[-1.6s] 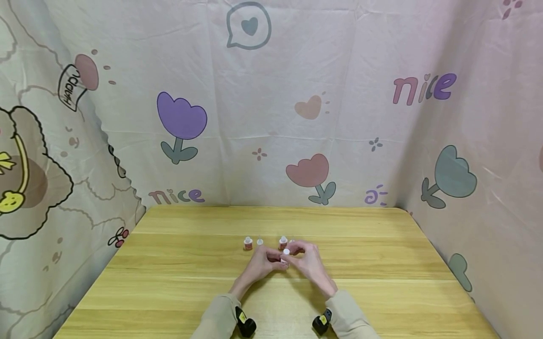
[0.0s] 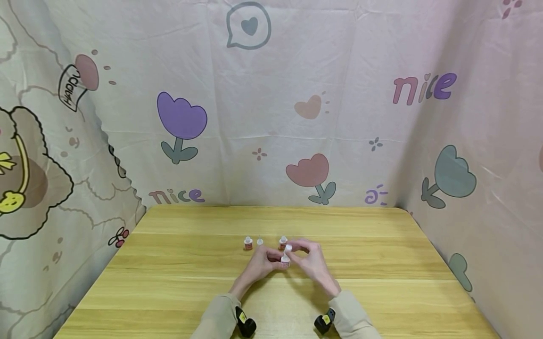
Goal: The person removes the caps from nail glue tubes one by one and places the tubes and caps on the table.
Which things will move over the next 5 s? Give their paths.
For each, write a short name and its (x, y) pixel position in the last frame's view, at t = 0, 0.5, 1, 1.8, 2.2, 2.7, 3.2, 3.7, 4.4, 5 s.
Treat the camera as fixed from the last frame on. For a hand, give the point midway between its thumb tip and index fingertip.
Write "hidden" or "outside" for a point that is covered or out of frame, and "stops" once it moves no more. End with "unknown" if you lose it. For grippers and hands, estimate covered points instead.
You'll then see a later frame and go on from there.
small pink nail glue bottle: (285, 261) (286, 261) (286, 261) (285, 261) (286, 261) (286, 261) (286, 261) (286, 261) (286, 261) (297, 262)
white glue cap with brush: (288, 249) (289, 248) (291, 247) (300, 242) (303, 242) (308, 245) (309, 249) (312, 248) (313, 249) (320, 250)
left hand: (284, 266) (283, 266) (283, 266) (282, 267) (283, 267) (282, 267) (283, 266) (283, 267) (284, 267) (296, 267)
right hand: (280, 251) (281, 250) (284, 247) (294, 244) (300, 244) (307, 249) (304, 252) (306, 251) (308, 254) (316, 255)

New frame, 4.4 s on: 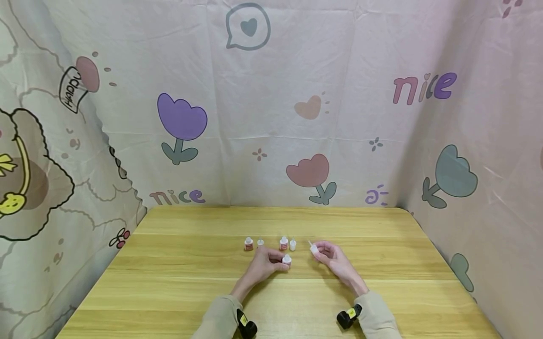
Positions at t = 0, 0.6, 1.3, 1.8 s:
small pink nail glue bottle: (287, 262) (298, 262) (313, 254) (316, 247)
white glue cap with brush: (314, 250) (320, 250) (328, 248) (329, 246)
left hand: (285, 268) (296, 268) (312, 258) (316, 251)
right hand: (309, 254) (316, 255) (322, 252) (324, 251)

